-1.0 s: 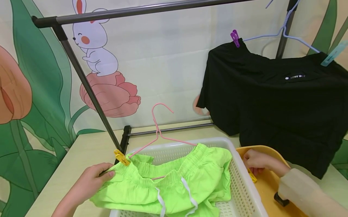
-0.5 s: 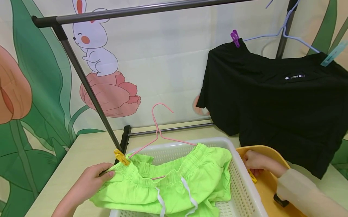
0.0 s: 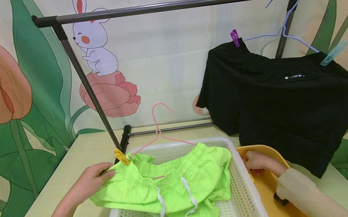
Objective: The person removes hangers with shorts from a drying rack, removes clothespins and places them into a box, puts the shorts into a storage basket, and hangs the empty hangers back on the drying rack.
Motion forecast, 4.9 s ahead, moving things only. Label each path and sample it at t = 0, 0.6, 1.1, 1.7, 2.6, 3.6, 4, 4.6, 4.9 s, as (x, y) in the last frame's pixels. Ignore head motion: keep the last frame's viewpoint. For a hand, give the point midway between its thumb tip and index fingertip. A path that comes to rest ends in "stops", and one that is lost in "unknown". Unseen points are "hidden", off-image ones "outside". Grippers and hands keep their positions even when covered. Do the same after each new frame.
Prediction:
right hand: (233, 162) (233, 157) (233, 151) (231, 145) (226, 138) (216, 137) (211, 138) (203, 139) (199, 140)

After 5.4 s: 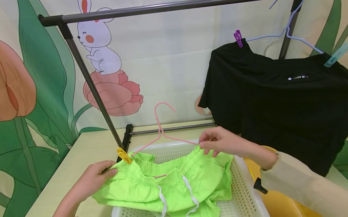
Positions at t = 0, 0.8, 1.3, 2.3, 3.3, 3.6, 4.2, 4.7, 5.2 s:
pink wire hanger: (162, 137) (162, 136) (162, 137) (161, 134) (161, 130) (161, 130) (162, 132) (162, 135) (162, 136)
right hand: (194, 141) (179, 143) (172, 144) (158, 145) (144, 146) (140, 146) (132, 146) (129, 148) (124, 150)

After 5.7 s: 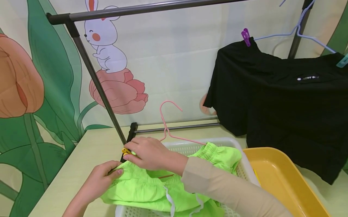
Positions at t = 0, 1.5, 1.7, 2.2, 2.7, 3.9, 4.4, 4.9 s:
yellow clothespin: (128, 153) (132, 158) (132, 158) (132, 155) (138, 152) (161, 165) (173, 164) (182, 157)
right hand: (127, 149) (129, 150) (130, 149) (130, 145) (137, 144) (155, 152) (165, 151) (173, 144)

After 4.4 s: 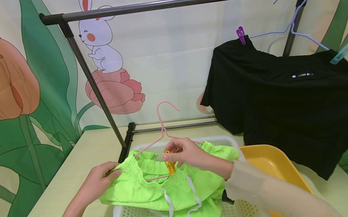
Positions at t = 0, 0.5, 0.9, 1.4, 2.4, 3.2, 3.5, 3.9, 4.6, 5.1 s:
yellow clothespin: (170, 163) (179, 156) (188, 151) (199, 145) (218, 141) (237, 139) (242, 141) (247, 144) (252, 152) (255, 159)
right hand: (161, 151) (170, 143) (179, 138) (189, 135) (206, 129) (222, 128) (226, 129) (231, 132) (234, 141) (236, 146)

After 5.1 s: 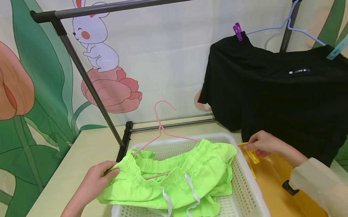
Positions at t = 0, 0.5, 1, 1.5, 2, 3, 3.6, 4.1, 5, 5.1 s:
yellow clothespin: (253, 156) (256, 160) (256, 165) (257, 168) stops
right hand: (234, 143) (236, 148) (238, 152) (239, 156) (239, 156) (238, 156) (240, 152) (240, 145) (223, 132) (222, 132)

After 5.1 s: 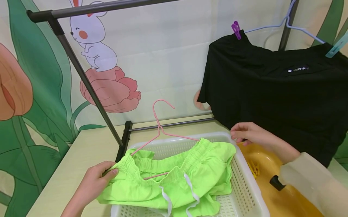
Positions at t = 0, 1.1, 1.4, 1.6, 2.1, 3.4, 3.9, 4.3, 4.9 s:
left hand: (122, 162) (121, 162) (121, 162) (121, 162) (121, 162) (129, 154) (133, 148) (139, 143) (146, 138)
right hand: (221, 131) (204, 131) (202, 134) (201, 135) (201, 140) (204, 144) stops

